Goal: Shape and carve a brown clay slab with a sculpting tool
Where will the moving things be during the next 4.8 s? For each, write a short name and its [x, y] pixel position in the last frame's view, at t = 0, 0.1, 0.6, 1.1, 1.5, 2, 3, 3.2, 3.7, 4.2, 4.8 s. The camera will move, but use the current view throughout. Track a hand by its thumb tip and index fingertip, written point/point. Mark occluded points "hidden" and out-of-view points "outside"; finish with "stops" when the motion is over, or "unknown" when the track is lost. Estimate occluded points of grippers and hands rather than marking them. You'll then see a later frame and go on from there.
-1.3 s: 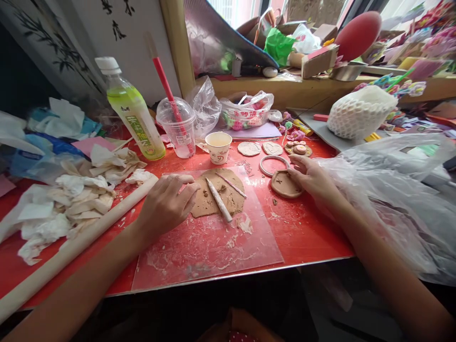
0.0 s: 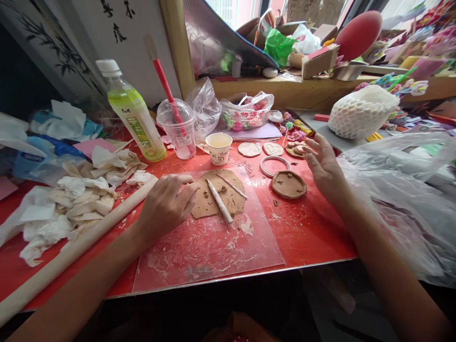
small brown clay scrap: [207, 195] [207, 195] hidden hidden hidden hidden [172, 185] [170, 187] [171, 188] [171, 188] hidden
left hand: [193, 193]/[196, 186] [193, 193]/[196, 185] [191, 189]/[194, 182] [191, 189]/[195, 182] [205, 198]/[206, 191] [194, 190]/[197, 193] [179, 171]/[181, 164] [171, 165]/[175, 164] [170, 166]/[175, 165] [169, 173]/[175, 174] [183, 182]/[182, 184]
right hand: [306, 155]/[314, 132] [310, 154]/[322, 127] [230, 185]/[214, 170] [225, 183]/[216, 173] [226, 176]/[220, 177] [226, 176]/[219, 175] [222, 184]/[218, 182] [222, 182]/[218, 183] [223, 182]/[218, 181] [222, 184]/[215, 184] [221, 190]/[214, 186]

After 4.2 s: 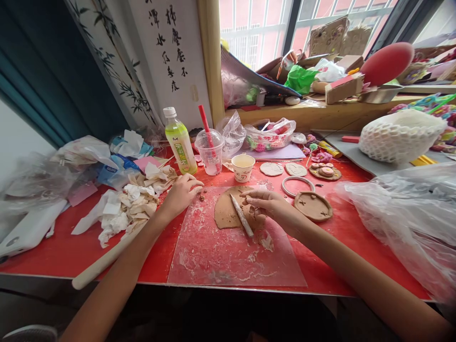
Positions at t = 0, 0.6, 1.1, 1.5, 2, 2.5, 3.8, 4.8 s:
left hand: [201, 186]/[205, 187] [211, 195]/[210, 196] [217, 197]/[219, 187] [218, 193]/[218, 185] [219, 195]/[219, 188] [223, 198]/[226, 193] [221, 193]/[224, 190] [222, 199]/[227, 190]
right hand: [246, 199]/[240, 199] [245, 205]/[238, 200] [242, 206]/[236, 202] [241, 207]/[235, 206] [244, 203]/[239, 200] [241, 168]/[239, 154] [237, 202]/[224, 187] [234, 209]/[220, 190]

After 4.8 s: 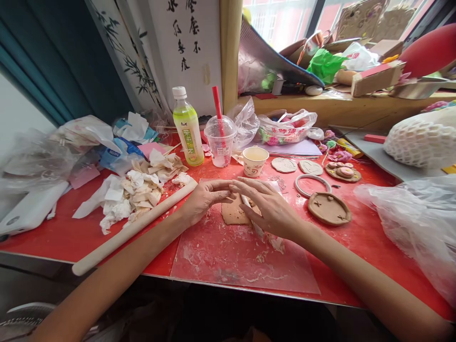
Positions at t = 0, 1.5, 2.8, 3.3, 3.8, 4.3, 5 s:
left hand: [233, 194]/[238, 184] [289, 209]/[289, 208] [330, 214]/[328, 216] [326, 213]/[331, 215] [330, 214]/[341, 213] [328, 211]/[342, 210] [328, 207]/[342, 210]
right hand: [245, 205]/[231, 183] [380, 150]/[352, 150] [391, 152]/[356, 154] [385, 152]/[353, 157] [389, 152]/[354, 157] [387, 152]/[354, 158] [382, 153]/[353, 159]

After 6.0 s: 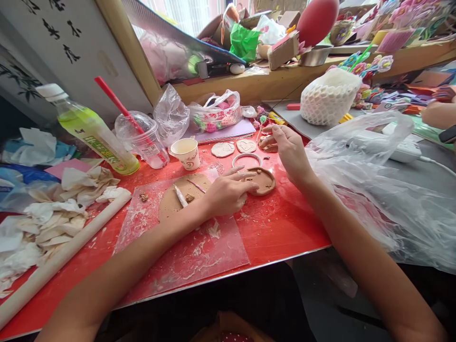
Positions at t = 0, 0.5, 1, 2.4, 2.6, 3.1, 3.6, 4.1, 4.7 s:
left hand: [242, 189]/[259, 190] [243, 188]/[259, 187] [243, 190]/[258, 188] [242, 186]/[259, 185] [240, 187]/[261, 186] [241, 187]/[257, 186] [240, 186]/[256, 184] [241, 185]/[256, 184] [234, 175]/[247, 171]
right hand: [276, 123]/[263, 132] [276, 124]/[262, 133] [274, 125]/[262, 133] [273, 127]/[262, 134] [273, 128]/[261, 135] [273, 128]/[262, 135] [270, 129]/[260, 137] [266, 132]/[258, 137] [256, 168]/[252, 147]

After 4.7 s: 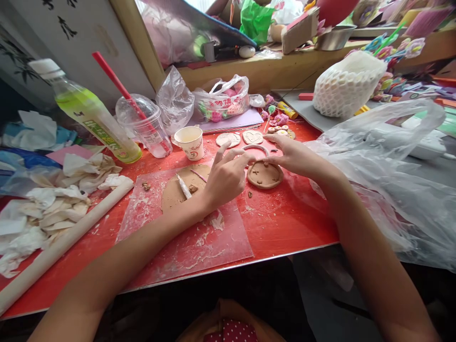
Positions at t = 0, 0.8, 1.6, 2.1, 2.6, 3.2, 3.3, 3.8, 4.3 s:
left hand: [240, 166]/[255, 163] [175, 159]/[180, 153] [137, 177]/[143, 172] [148, 182]/[153, 183] [157, 186]/[161, 183] [154, 184]/[149, 189] [153, 184]/[148, 189] [150, 181]/[149, 187] [153, 181]/[149, 183]
right hand: [263, 160]/[260, 138] [272, 129]/[264, 122] [176, 200]/[170, 181] [177, 201]/[170, 177] [177, 202]/[174, 177] [176, 203]/[173, 177] stops

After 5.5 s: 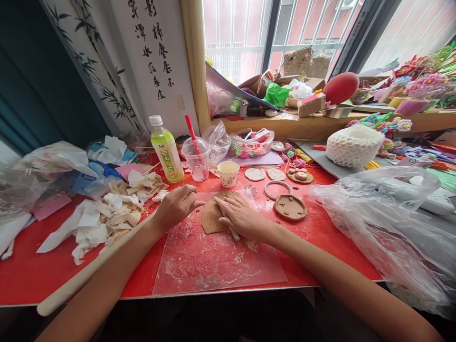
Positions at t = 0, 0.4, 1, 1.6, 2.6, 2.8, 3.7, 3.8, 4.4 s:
left hand: [202, 203]/[194, 201] [201, 201]/[193, 199] [200, 199]/[196, 196] [198, 198]/[193, 199] [187, 199]/[197, 197] [190, 201]/[198, 200] [192, 200]/[199, 198] [193, 199]/[200, 197] [190, 196]/[197, 194]
right hand: [219, 221]/[214, 201] [219, 221]/[214, 201] [219, 221]/[215, 201] [221, 218]/[218, 198] [229, 212]/[220, 210] [229, 212]/[225, 210] [231, 195]/[225, 196] [230, 198]/[225, 198] [227, 201]/[222, 199]

